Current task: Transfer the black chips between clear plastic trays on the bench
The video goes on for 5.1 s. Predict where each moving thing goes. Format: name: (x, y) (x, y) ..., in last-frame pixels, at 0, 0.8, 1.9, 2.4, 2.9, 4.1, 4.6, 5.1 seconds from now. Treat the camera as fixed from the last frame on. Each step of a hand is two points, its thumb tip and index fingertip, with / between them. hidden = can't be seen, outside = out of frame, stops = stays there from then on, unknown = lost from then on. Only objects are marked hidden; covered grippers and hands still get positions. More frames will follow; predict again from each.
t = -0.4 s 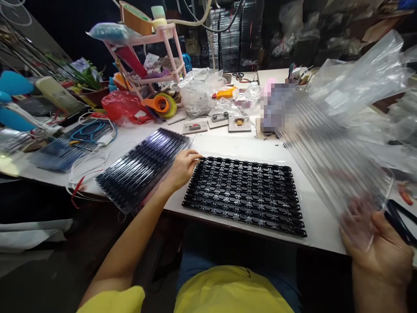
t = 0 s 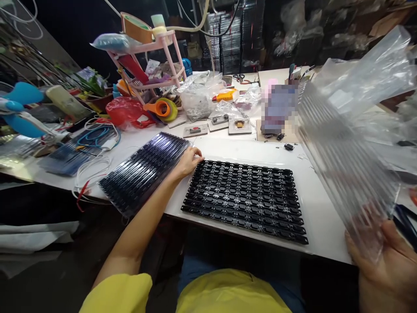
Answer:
clear ribbed plastic tray: (345, 165) (295, 162) (255, 126) (258, 178) (243, 197) (241, 197) (251, 227) (259, 215)
clear tray filled with black chips: (244, 197) (244, 197) (244, 197) (244, 197) (244, 197) (244, 197) (251, 231) (258, 221)
left hand: (204, 157)/(203, 158) (208, 145)/(224, 156) (184, 162)/(190, 156) (180, 182)/(186, 174) (182, 203)/(184, 189) (195, 192)/(199, 176) (176, 234)/(193, 221) (177, 194)/(185, 186)
right hand: (380, 219)/(373, 203) (377, 200)/(382, 174) (361, 189)/(345, 174) (328, 210)/(319, 190) unknown

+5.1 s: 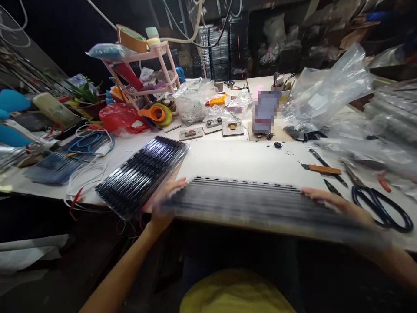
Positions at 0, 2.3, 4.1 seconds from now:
clear ribbed plastic tray: (254, 204) outside hidden
clear tray filled with black chips: (254, 210) outside hidden
left hand: (178, 191)/(184, 184) outside/(341, 296) (188, 241)/(193, 233)

